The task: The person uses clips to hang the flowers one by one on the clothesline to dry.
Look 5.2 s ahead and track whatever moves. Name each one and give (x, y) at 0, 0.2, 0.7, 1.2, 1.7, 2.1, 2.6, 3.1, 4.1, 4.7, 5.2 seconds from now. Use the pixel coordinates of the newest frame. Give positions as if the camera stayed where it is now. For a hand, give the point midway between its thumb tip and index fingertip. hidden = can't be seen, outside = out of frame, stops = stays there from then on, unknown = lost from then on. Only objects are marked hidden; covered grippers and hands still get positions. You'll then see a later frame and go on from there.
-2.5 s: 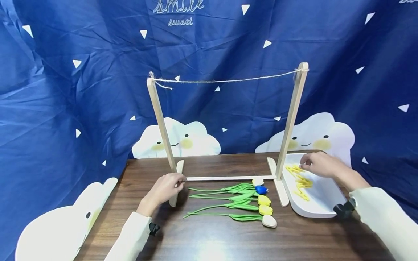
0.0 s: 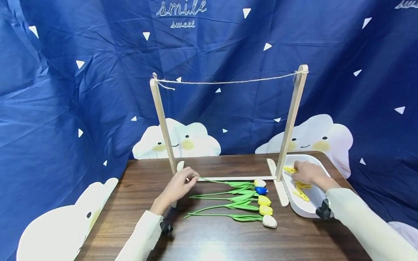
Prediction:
pale yellow tulip: (234, 184) (235, 182) (236, 179) (235, 175) (231, 171) (212, 159) (204, 147) (200, 135) (188, 117) (185, 117) (184, 118)
yellow clothespin: (290, 170) (290, 170) (294, 159) (298, 147) (300, 136) (294, 131) (270, 123) (236, 106) (194, 79) (187, 77) (183, 77)
left hand: (203, 178) (206, 174) (215, 166) (221, 159) (223, 152) (218, 141) (210, 128) (205, 113) (193, 90) (189, 87) (187, 88)
right hand: (300, 173) (298, 172) (297, 160) (303, 146) (304, 133) (299, 128) (275, 121) (240, 104) (200, 73) (193, 69) (190, 69)

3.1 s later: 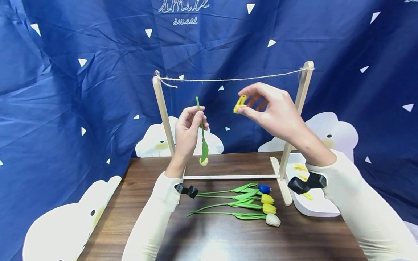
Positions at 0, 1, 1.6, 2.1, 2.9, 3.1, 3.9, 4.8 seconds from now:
pale yellow tulip: (203, 133) (191, 115) (188, 116) (187, 116) (186, 115) (186, 115) (189, 119) (191, 119)
yellow clothespin: (240, 104) (197, 76) (190, 74) (186, 75) (185, 77) (184, 78) stops
left hand: (208, 111) (196, 88) (192, 85) (190, 86) (188, 85) (188, 86) (189, 90) (191, 110)
right hand: (244, 102) (203, 71) (197, 66) (193, 66) (192, 68) (191, 69) (189, 74) (217, 72)

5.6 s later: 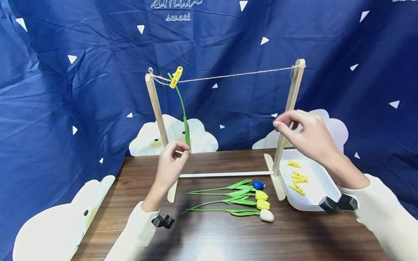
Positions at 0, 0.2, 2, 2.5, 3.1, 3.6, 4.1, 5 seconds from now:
blue tulip: (231, 187) (231, 187) (231, 187) (231, 188) (229, 185) (229, 179) (228, 177) (220, 165)
yellow clothespin: (294, 164) (294, 164) (294, 164) (295, 167) (295, 165) (295, 160) (292, 151) (276, 142)
left hand: (193, 150) (193, 156) (200, 192) (199, 194) (200, 188) (203, 173) (209, 164) (220, 152)
right hand: (280, 123) (289, 131) (297, 163) (300, 170) (299, 165) (298, 163) (295, 152) (279, 142)

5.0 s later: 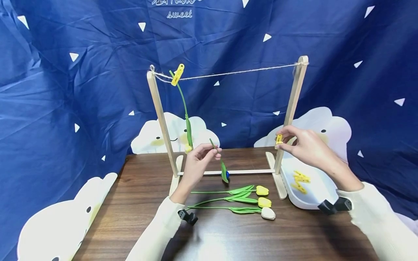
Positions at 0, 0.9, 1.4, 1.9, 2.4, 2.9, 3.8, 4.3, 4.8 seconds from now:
blue tulip: (221, 163) (217, 150) (214, 139) (211, 127) (208, 117) (205, 112) stops
yellow clothespin: (279, 140) (248, 124) (234, 111) (225, 96) (217, 78) (211, 67) (200, 76) stops
left hand: (221, 150) (221, 133) (219, 119) (215, 102) (212, 88) (208, 83) (207, 86) stops
right hand: (281, 140) (252, 124) (238, 110) (230, 94) (222, 73) (216, 62) (206, 69) stops

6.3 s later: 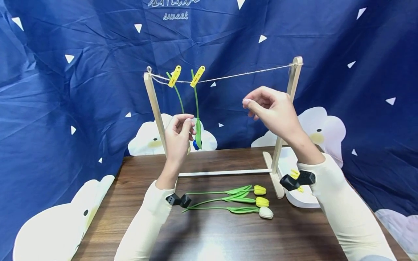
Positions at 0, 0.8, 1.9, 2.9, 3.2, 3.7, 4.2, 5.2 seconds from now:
bright yellow tulip: (229, 192) (229, 192) (229, 192) (229, 192) (229, 192) (228, 192) (229, 191) (231, 183)
yellow clothespin: hidden (298, 173) (298, 173) (298, 173) (298, 173) (297, 173) (295, 171) (295, 162)
left hand: (197, 119) (192, 148) (195, 175) (196, 191) (194, 192) (194, 193) (194, 192) (198, 177)
right hand: (249, 101) (279, 124) (295, 153) (295, 168) (296, 170) (298, 171) (299, 168) (295, 158)

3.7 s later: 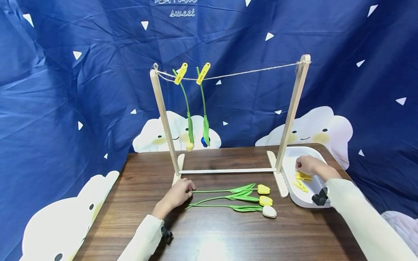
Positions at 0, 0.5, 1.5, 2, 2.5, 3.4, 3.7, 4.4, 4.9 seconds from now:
bright yellow tulip: (232, 191) (233, 189) (235, 182) (237, 175) (241, 173) (237, 160) (236, 157) (233, 150) (225, 141)
yellow clothespin: (302, 173) (300, 171) (300, 162) (298, 153) (294, 149) (293, 145) (289, 140) (264, 128) (248, 113)
left hand: (197, 191) (197, 189) (202, 174) (211, 160) (220, 155) (225, 144) (226, 141) (228, 126) (232, 112)
right hand: (303, 171) (303, 168) (300, 158) (298, 149) (294, 146) (294, 142) (290, 138) (269, 128) (256, 111)

